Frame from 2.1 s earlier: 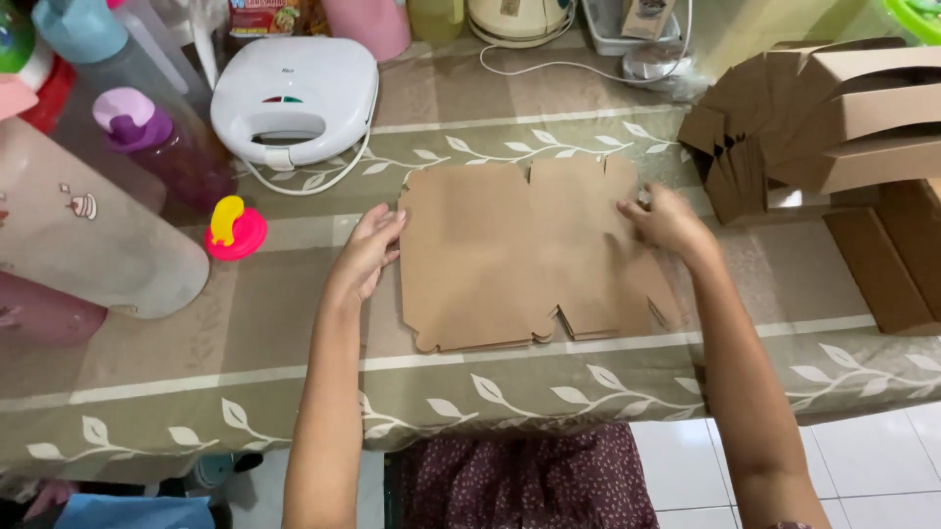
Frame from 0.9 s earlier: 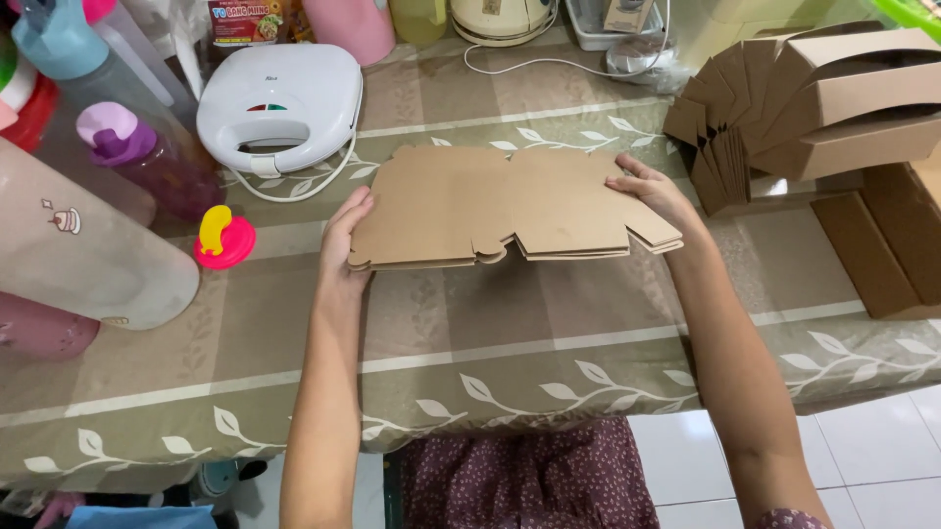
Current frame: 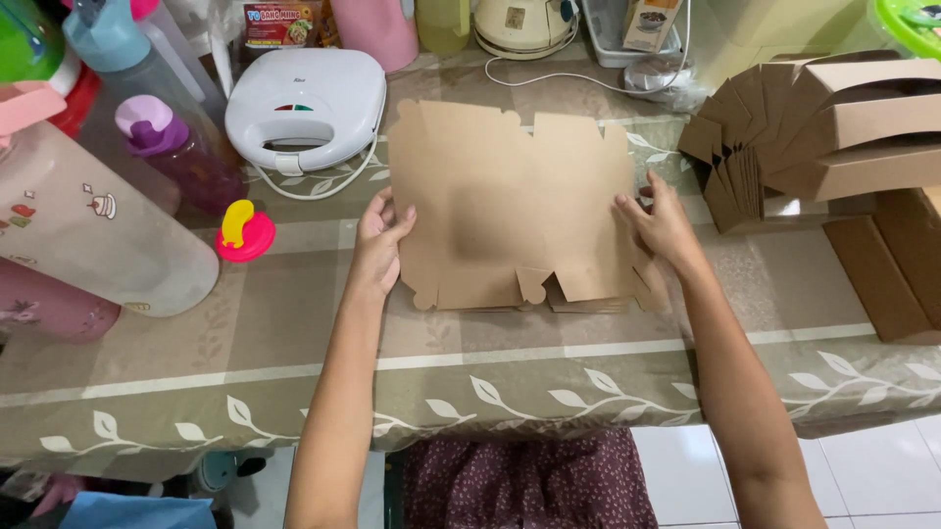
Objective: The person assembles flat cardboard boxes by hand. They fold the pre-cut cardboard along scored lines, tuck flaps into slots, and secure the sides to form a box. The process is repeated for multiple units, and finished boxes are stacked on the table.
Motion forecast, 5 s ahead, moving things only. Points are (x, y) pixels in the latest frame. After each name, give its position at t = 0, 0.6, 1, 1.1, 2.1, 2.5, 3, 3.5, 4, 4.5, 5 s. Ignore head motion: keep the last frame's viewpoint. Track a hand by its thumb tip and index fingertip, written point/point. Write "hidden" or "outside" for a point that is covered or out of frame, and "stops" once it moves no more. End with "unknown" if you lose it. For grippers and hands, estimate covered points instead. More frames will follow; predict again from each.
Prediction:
brown cardboard box blank: (518, 206) (558, 107) (515, 184) (513, 184) (515, 187) (517, 185) (522, 180) (521, 183) (513, 183) (516, 188) (521, 165)
left hand: (415, 210)/(405, 187) (372, 194)/(338, 166) (517, 273)/(516, 249) (509, 258)/(514, 249) (486, 262)/(481, 265) (452, 265)/(469, 237) (457, 225)/(455, 201) (471, 177)/(420, 157) (517, 239)/(520, 237) (464, 234)/(477, 235) (450, 251)/(422, 183)
right hand: (618, 196)/(653, 174) (673, 144)/(657, 145) (562, 243)/(552, 249) (558, 241)/(551, 249) (574, 265)/(584, 216) (593, 275)/(599, 238) (619, 206)/(623, 194) (593, 177)/(616, 146) (522, 234)/(547, 159) (568, 238)/(607, 173) (608, 185)/(625, 162)

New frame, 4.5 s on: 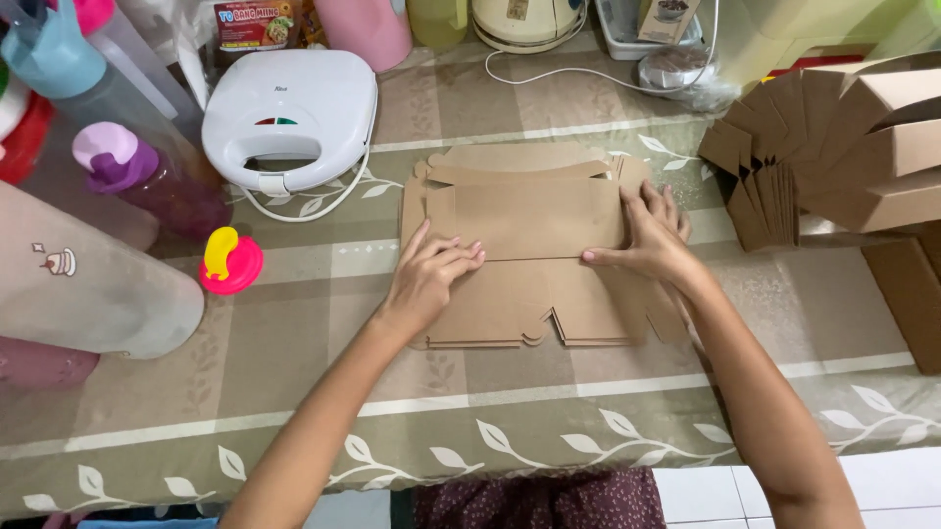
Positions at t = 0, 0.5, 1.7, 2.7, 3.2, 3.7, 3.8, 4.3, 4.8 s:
brown cardboard box blank: (522, 209) (528, 189) (516, 199) (513, 208) (529, 164) (532, 177) (534, 175) (527, 196) (512, 174)
left hand: (467, 262)/(481, 261) (452, 284)/(419, 209) (499, 266)/(510, 233) (441, 261)/(421, 233) (446, 211)/(430, 192) (437, 204)/(431, 192) (441, 232)/(430, 194) (469, 242)/(460, 243) (457, 209)/(413, 183)
right hand: (580, 264)/(621, 188) (625, 209)/(643, 183) (567, 232)/(551, 215) (591, 281)/(598, 223) (621, 224)/(655, 182) (596, 269)/(612, 259) (582, 250)/(598, 253) (603, 232)/(605, 240) (582, 181)/(617, 153)

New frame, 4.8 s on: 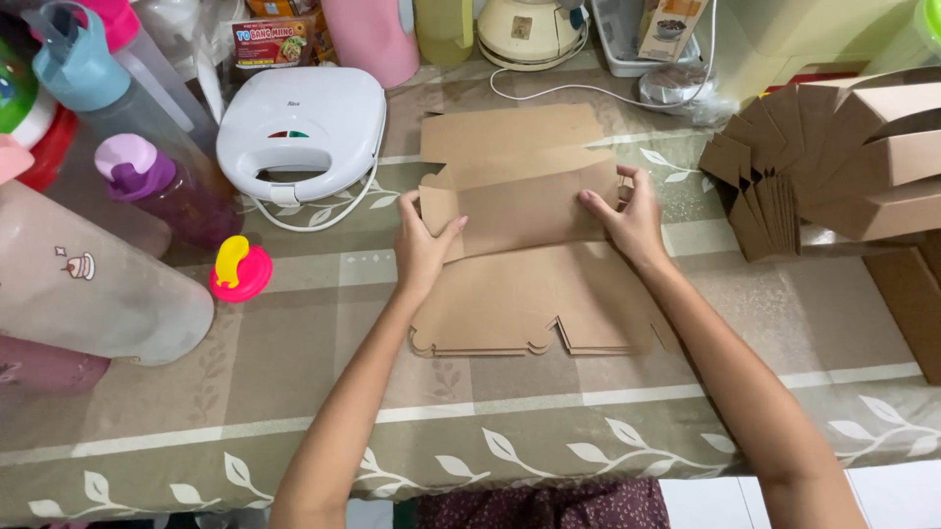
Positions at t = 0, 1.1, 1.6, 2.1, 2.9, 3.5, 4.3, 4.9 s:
left hand: (464, 219)/(421, 193) (458, 259)/(471, 255) (452, 241)/(412, 197) (414, 205)/(406, 200) (472, 231)/(441, 213) (472, 241)/(463, 224) (483, 240)/(473, 245) (470, 234)/(463, 242)
right hand: (586, 193)/(620, 166) (615, 234)/(600, 243) (601, 242)/(617, 181) (623, 207)/(612, 206) (608, 226)/(604, 215) (603, 224)/(613, 206) (607, 233)/(606, 225) (596, 240)/(598, 235)

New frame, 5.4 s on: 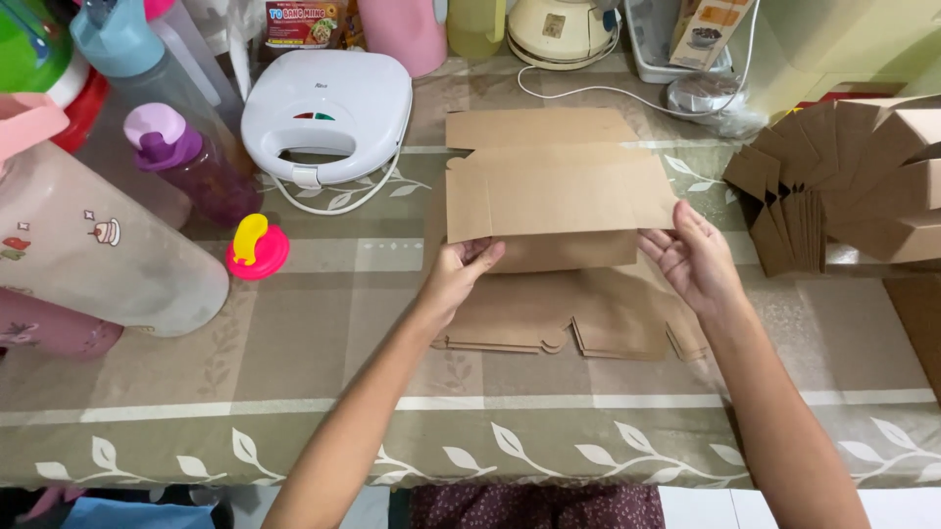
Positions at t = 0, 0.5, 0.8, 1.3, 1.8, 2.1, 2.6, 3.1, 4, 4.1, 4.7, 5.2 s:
brown cardboard box blank: (556, 188) (542, 208) (544, 217) (555, 222) (547, 202) (543, 242) (570, 223) (548, 215) (555, 215) (563, 215) (589, 219) (570, 188)
left hand: (509, 244)/(502, 245) (468, 240)/(449, 183) (459, 213)/(462, 186) (470, 219)/(466, 191) (438, 214)/(440, 212) (451, 217)/(452, 208) (480, 218)/(483, 214) (492, 224)/(492, 202) (503, 244)/(501, 240) (512, 246)/(508, 243) (530, 257)/(522, 240) (498, 235)/(446, 198)
right hand: (679, 209)/(660, 200) (642, 227)/(629, 203) (634, 228)/(636, 205) (650, 216)/(646, 209) (643, 228)/(640, 208) (639, 236)/(631, 211) (668, 212)/(676, 206) (638, 223)/(668, 203) (626, 230)/(631, 221) (642, 222)/(643, 218) (669, 217)/(672, 219) (627, 233)/(636, 227)

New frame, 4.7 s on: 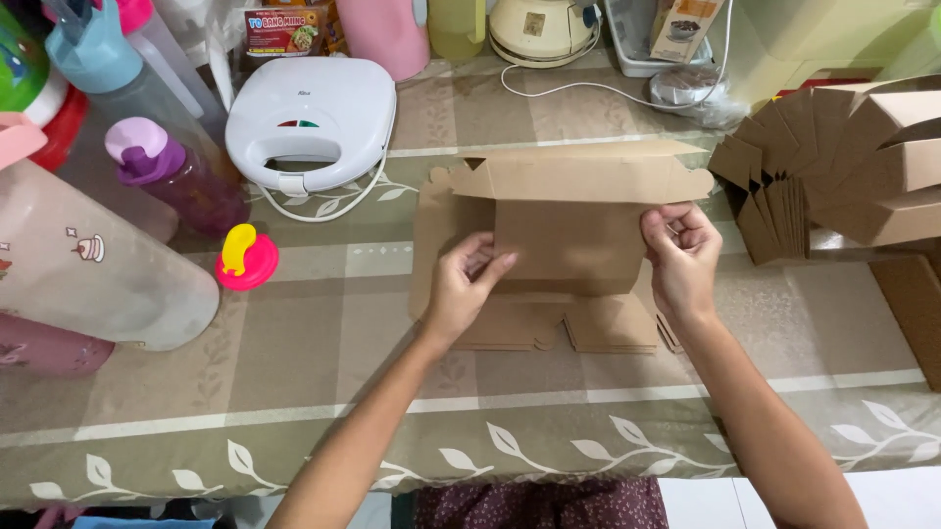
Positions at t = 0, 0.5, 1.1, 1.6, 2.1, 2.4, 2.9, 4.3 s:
brown cardboard box blank: (573, 217) (553, 188) (536, 161) (504, 156) (552, 174) (551, 162) (549, 173) (541, 212)
left hand: (516, 258)/(508, 241) (483, 237)/(431, 202) (448, 227)/(454, 229) (465, 235)/(469, 258) (486, 241)/(486, 258) (468, 239)/(466, 252) (435, 214)/(431, 197) (464, 226)/(466, 229)
right hand: (653, 213)/(657, 214) (612, 230)/(620, 224) (610, 234)/(607, 239) (642, 213)/(644, 186) (627, 227)/(630, 225) (619, 226)/(626, 227) (672, 200)/(672, 181) (613, 213)/(622, 196)

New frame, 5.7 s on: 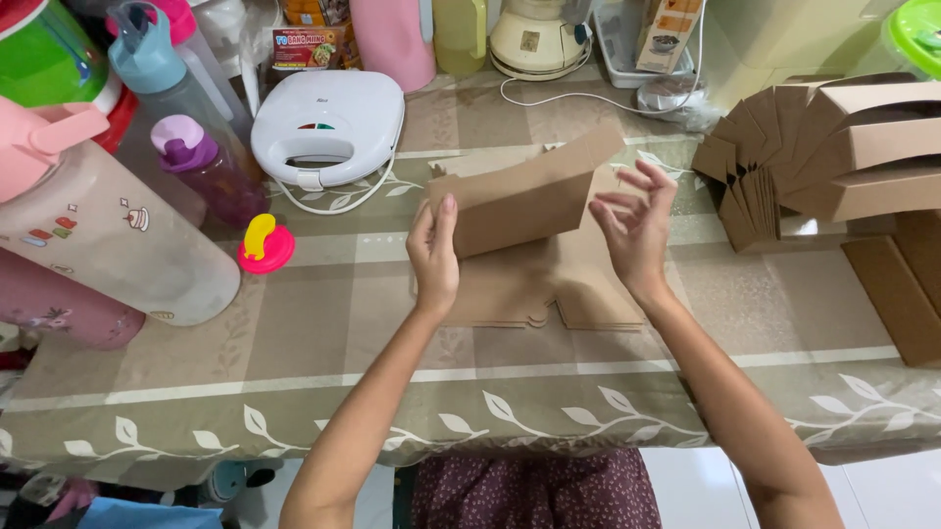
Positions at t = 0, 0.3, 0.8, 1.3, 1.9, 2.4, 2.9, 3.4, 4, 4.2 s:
brown cardboard box blank: (518, 198) (520, 202) (530, 202) (546, 217) (547, 181) (543, 176) (545, 153) (532, 154) stops
left hand: (446, 202)/(458, 230) (461, 207)/(472, 233) (481, 224)/(493, 237) (476, 253)/(482, 227) (511, 226)/(507, 222) (518, 205)/(515, 199) (550, 195)/(554, 188) (551, 198)/(553, 190) (555, 206)/(552, 187) (554, 209)/(550, 188)
right hand: (593, 202)/(643, 163) (617, 190)/(625, 160) (620, 191)/(618, 194) (654, 128)/(647, 114) (572, 201)/(578, 184) (565, 206)/(596, 190) (582, 200)/(573, 182) (587, 202)/(565, 194) (582, 206)/(567, 202) (581, 205)/(568, 208)

